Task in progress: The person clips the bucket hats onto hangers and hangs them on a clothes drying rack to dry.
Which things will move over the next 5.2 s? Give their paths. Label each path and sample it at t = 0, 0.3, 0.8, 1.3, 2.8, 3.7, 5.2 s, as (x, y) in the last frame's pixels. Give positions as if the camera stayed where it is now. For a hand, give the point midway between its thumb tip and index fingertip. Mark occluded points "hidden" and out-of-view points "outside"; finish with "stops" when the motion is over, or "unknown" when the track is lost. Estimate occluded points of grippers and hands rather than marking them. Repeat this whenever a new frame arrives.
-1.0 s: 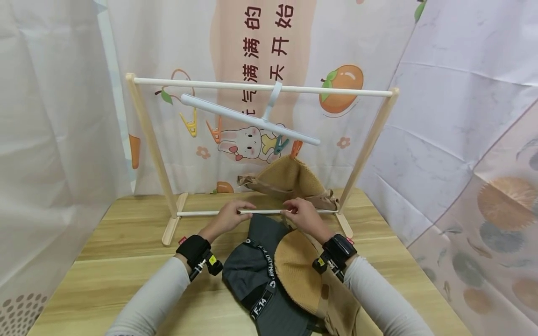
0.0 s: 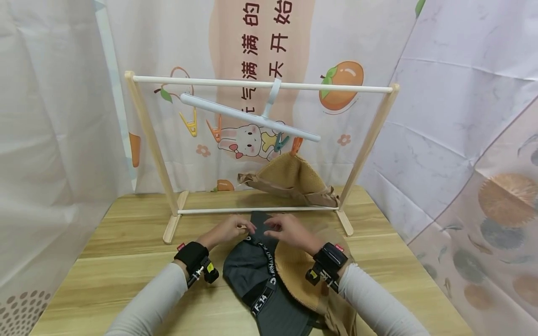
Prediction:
dark gray bucket hat with lettered band: (262, 278) (262, 278) (260, 283) (261, 286) (259, 290) stops
left hand: (255, 235) (253, 238) (252, 249) (251, 254) stops
right hand: (268, 231) (257, 243) (251, 265) (251, 276) (251, 285) stops

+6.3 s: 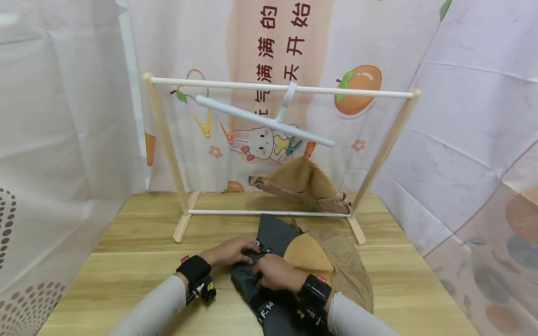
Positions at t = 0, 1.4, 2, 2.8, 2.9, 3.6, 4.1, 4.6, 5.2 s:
dark gray bucket hat with lettered band: (266, 291) (269, 282) (269, 283) (271, 283) (271, 282) (271, 282) (273, 277) (274, 274) (274, 271)
left hand: (261, 260) (256, 255) (261, 253) (260, 246) (261, 246) (262, 246) (266, 234) (269, 230) (267, 226)
right hand: (259, 287) (268, 267) (265, 265) (268, 257) (269, 256) (269, 257) (271, 247) (273, 241) (275, 239)

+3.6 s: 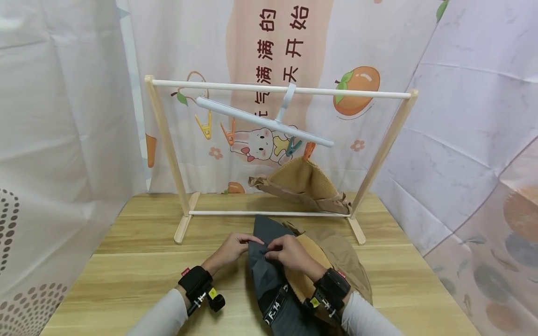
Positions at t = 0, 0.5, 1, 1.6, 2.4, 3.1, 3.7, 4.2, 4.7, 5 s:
dark gray bucket hat with lettered band: (272, 282) (273, 277) (274, 274) (274, 270) (272, 268) (270, 264) (265, 255) (264, 253) (261, 252) (262, 249)
left hand: (263, 246) (266, 235) (269, 230) (267, 226) (265, 220) (259, 214) (253, 206) (252, 203) stops
right hand: (269, 257) (271, 247) (273, 241) (275, 239) (272, 235) (273, 231) (272, 229) (270, 227) (271, 227) (277, 223)

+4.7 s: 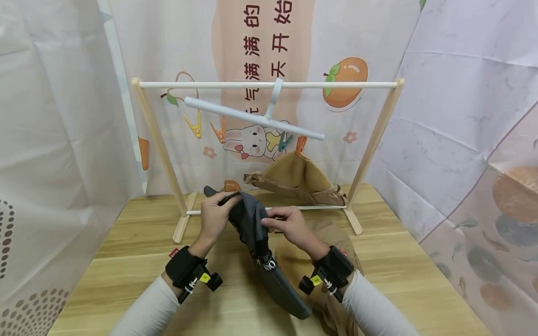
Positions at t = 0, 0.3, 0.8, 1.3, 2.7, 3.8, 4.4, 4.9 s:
dark gray bucket hat with lettered band: (256, 246) (257, 243) (256, 242) (254, 241) (251, 225) (256, 220) (256, 216) (259, 212)
left hand: (246, 196) (247, 195) (246, 194) (245, 188) (240, 175) (248, 174) (251, 171) (255, 163)
right hand: (265, 221) (270, 217) (267, 218) (270, 212) (270, 193) (278, 170) (279, 164) (287, 154)

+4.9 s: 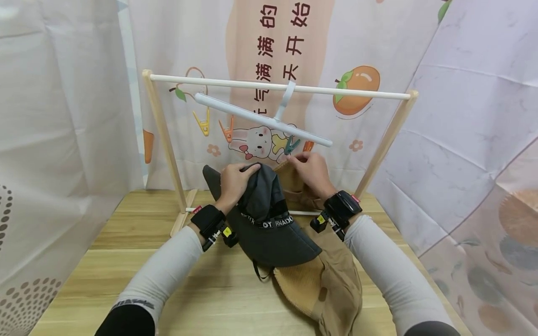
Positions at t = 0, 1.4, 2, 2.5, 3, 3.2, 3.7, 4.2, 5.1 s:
dark gray bucket hat with lettered band: (262, 215) (261, 208) (267, 203) (270, 202) (270, 198) (270, 197) (269, 196) (267, 193) (261, 185)
light blue hanger with colored clips: (270, 122) (268, 122) (265, 122) (265, 121) (261, 120) (260, 120) (244, 121) stops
left hand: (262, 165) (260, 159) (275, 155) (273, 158) (275, 154) (271, 152) (259, 164) (255, 168) (247, 166)
right hand: (294, 158) (291, 141) (287, 139) (285, 140) (284, 146) (285, 154) (297, 185) (299, 192) (298, 181)

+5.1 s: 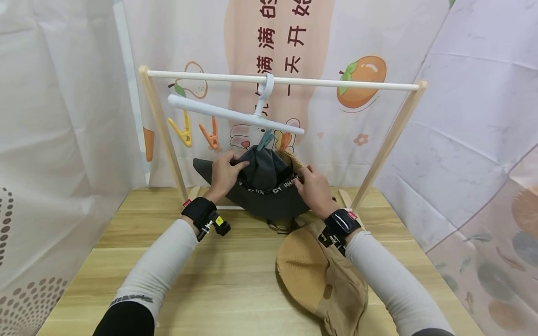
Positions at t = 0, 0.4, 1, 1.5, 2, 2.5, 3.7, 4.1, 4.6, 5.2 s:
left hand: (249, 163) (250, 168) (246, 170) (251, 170) (248, 167) (244, 168) (245, 179) (254, 194) (268, 214) (280, 234)
right hand: (301, 178) (298, 189) (299, 178) (299, 180) (301, 179) (300, 184) (298, 210) (297, 220) (301, 237) (301, 253)

